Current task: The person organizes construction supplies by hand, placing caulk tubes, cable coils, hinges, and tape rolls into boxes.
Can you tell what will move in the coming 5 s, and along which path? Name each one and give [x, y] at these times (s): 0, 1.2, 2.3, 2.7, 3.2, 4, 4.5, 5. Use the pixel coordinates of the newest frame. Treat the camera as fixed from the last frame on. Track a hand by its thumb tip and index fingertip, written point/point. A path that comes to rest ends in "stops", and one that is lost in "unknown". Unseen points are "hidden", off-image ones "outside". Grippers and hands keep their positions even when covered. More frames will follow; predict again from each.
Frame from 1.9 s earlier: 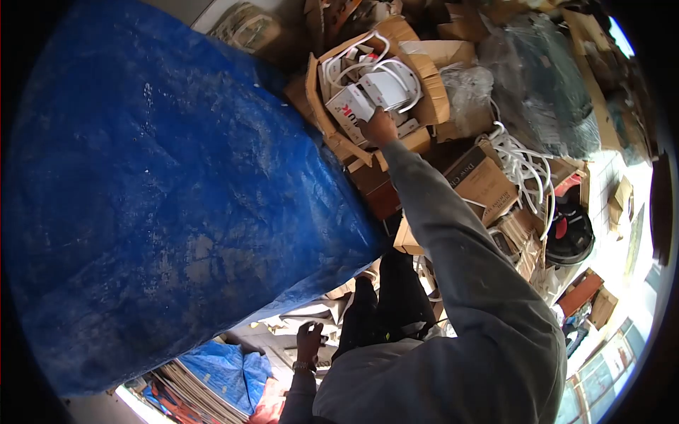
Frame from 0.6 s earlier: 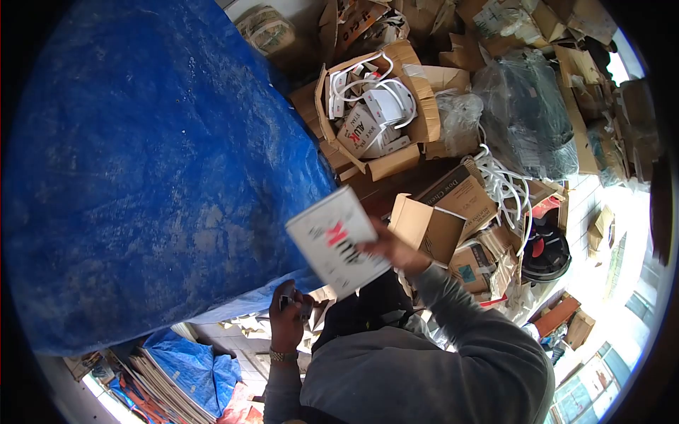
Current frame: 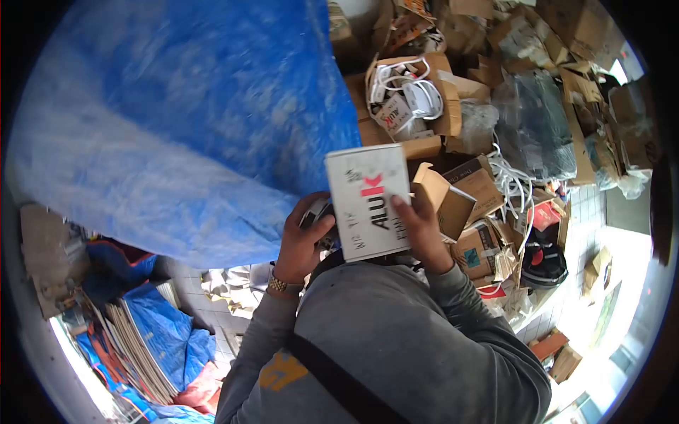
white ALUK cardboard box: [369, 202] [299, 263] [325, 248] [325, 239] [291, 229] [320, 225] [319, 226] [330, 237]
steel hinge: [318, 217] [255, 269] [250, 283] [266, 317] [235, 293] [234, 273] [350, 253] [377, 238]
steel hinge: hidden hidden hidden [345, 206] [346, 205] [365, 205] [363, 209] hidden
steel hinge: hidden hidden hidden [339, 241] [345, 245] [363, 241] hidden hidden
steel hinge: hidden hidden hidden hidden [316, 266] [338, 261] [345, 269] [351, 276]
loose screws: hidden hidden hidden hidden [295, 259] [319, 251] hidden hidden
left hand: [324, 215]/[326, 196] [266, 279]/[273, 248] [281, 288]/[259, 259] [289, 295]/[253, 288] [245, 281]/[227, 266] [252, 266]/[219, 250] [343, 260]/[354, 237] [360, 256]/[382, 228]
right hand: [394, 198]/[396, 192] [322, 269]/[334, 253] [319, 281]/[361, 246] [324, 250]/[368, 236] [369, 245]/[377, 246] [383, 242]/[387, 241] [382, 247]/[385, 242] [393, 256]/[398, 242]

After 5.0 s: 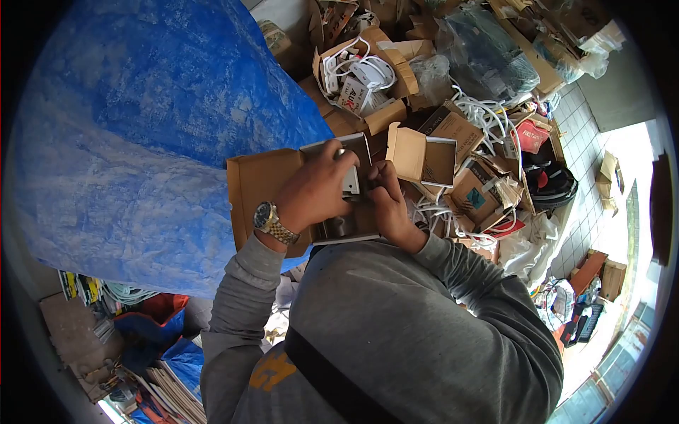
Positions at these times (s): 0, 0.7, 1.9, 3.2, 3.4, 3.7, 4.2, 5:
white ALUK cardboard box: [306, 193] [302, 197] [315, 182] [308, 187] [311, 185] [328, 180] [387, 154] [433, 162]
steel hinge: [348, 178] [334, 168] [248, 210] [331, 220] [343, 218] [288, 184] [270, 194] [290, 176]
steel hinge: hidden hidden [272, 220] [341, 253] [351, 251] [303, 220] [278, 222] [294, 206]
steel hinge: [339, 226] [335, 219] [347, 207] hidden hidden [337, 190] [320, 201] [336, 192]
loose screws: hidden hidden [334, 192] hidden hidden [353, 208] [417, 169] hidden
left hand: [340, 201]/[349, 166] [331, 177]/[336, 152] [259, 220]/[259, 191] [338, 243]/[357, 221] [346, 241]/[365, 222] [301, 199]/[308, 176] [267, 190]/[282, 176] [286, 174]/[299, 161]
right hand: [373, 193]/[371, 177] [371, 187]/[365, 173] [382, 178]/[366, 175] [370, 194]/[355, 190] [375, 193]/[358, 187] [383, 183]/[368, 169] [423, 171]/[425, 153] [416, 194]/[418, 189]

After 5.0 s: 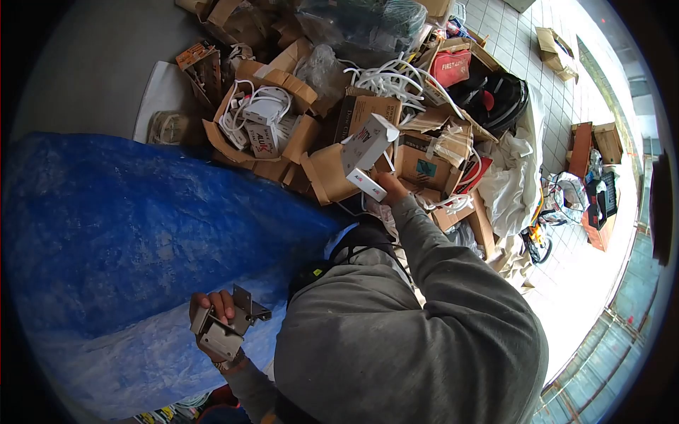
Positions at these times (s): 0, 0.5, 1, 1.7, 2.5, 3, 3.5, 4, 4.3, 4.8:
white ALUK cardboard box: [368, 154] [390, 141] [392, 145] [355, 148] [227, 238] [243, 272] [241, 277] [239, 271] [237, 271] [229, 261]
steel hinge: [206, 321] [208, 320] [211, 316] [208, 320] [250, 238] [246, 226] [255, 234] [230, 244] [226, 252] [236, 242]
steel hinge: [247, 307] [250, 305] [251, 302] [248, 305] [272, 249] [281, 266] [279, 269] [276, 267] [276, 266] [273, 256]
left hand: [201, 323]/[207, 302] [204, 311]/[209, 304] [205, 313]/[214, 301] [204, 319]/[213, 304] [252, 246]/[241, 229] [254, 233]/[227, 220] [265, 245]/[247, 222] [224, 254]/[210, 243] [226, 263]/[212, 248] [242, 269]/[233, 254]
right hand: [370, 193]/[369, 187] [388, 155]/[376, 159] [390, 160]/[376, 168] [370, 161]/[371, 159] [272, 217]/[262, 202] [275, 238]/[264, 234] [274, 240]/[261, 239] [271, 239]/[259, 236] [272, 238]/[259, 232] [268, 223]/[254, 223]

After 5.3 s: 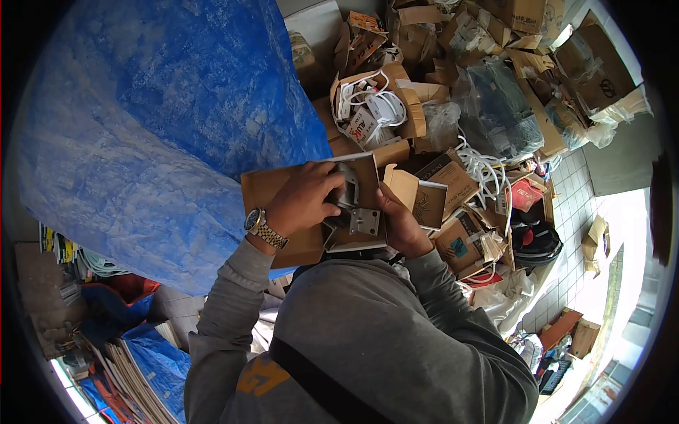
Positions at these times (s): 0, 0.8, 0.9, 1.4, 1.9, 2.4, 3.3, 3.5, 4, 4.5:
white ALUK cardboard box: [315, 209] [308, 213] [309, 211] [311, 214] [313, 211] [313, 209] [313, 201] [312, 202] [321, 190] [321, 187]
steel hinge: [346, 187] [345, 182] [346, 183] [346, 190] [348, 175] [334, 166] hidden hidden hidden hidden
left hand: [336, 207]/[334, 193] [338, 197]/[342, 180] [340, 203]/[345, 184] [335, 207]/[336, 196] [342, 193]/[338, 184] [331, 185]/[322, 164] [360, 236]/[373, 215] [357, 234]/[368, 214] [327, 218]/[329, 197] [331, 207]/[335, 189]

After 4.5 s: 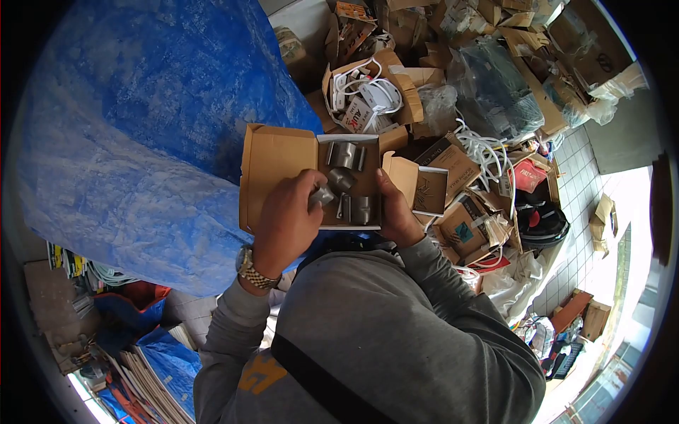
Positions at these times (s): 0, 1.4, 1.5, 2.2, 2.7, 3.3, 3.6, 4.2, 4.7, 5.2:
white ALUK cardboard box: [313, 180] [307, 179] [309, 176] [331, 168] [340, 185] [356, 193] [378, 176] [430, 148] [408, 165] [445, 121]
left hand: [321, 201]/[323, 182] [328, 169]/[334, 182] [325, 167]/[334, 175] [279, 172]/[272, 158] [342, 216]/[322, 187] [347, 206]/[329, 188] [348, 211]/[336, 198] [344, 200]/[341, 195] [357, 180]/[356, 179] unknown
right hand: [379, 171]/[359, 169] [371, 173]/[352, 175] [373, 172]/[354, 172] [388, 169]/[376, 162] [380, 163]/[351, 166] [372, 187]/[369, 176] [394, 168]/[389, 162] [445, 148]/[441, 143] [430, 159]/[424, 154] [452, 121]/[449, 122]

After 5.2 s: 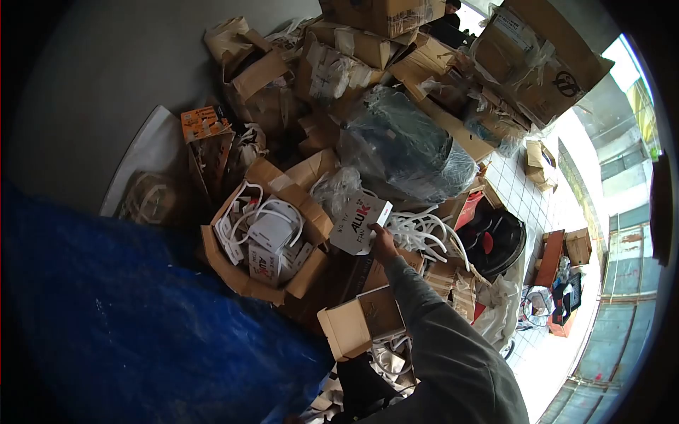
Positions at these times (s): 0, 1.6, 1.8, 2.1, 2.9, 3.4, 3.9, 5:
white ALUK cardboard box: [360, 223] [349, 213] [291, 248] [251, 252] [255, 260] stops
clear plastic bag: [337, 192] [337, 192] [337, 192] [337, 192] [339, 190] [336, 189] [355, 200] [367, 199]
right hand: [371, 227]/[367, 225] [351, 223]/[359, 218] [302, 249]/[306, 241] [253, 259]/[258, 245] [322, 212]/[335, 206] [334, 207]/[340, 208] [381, 216]/[375, 209] [353, 229]/[350, 224]

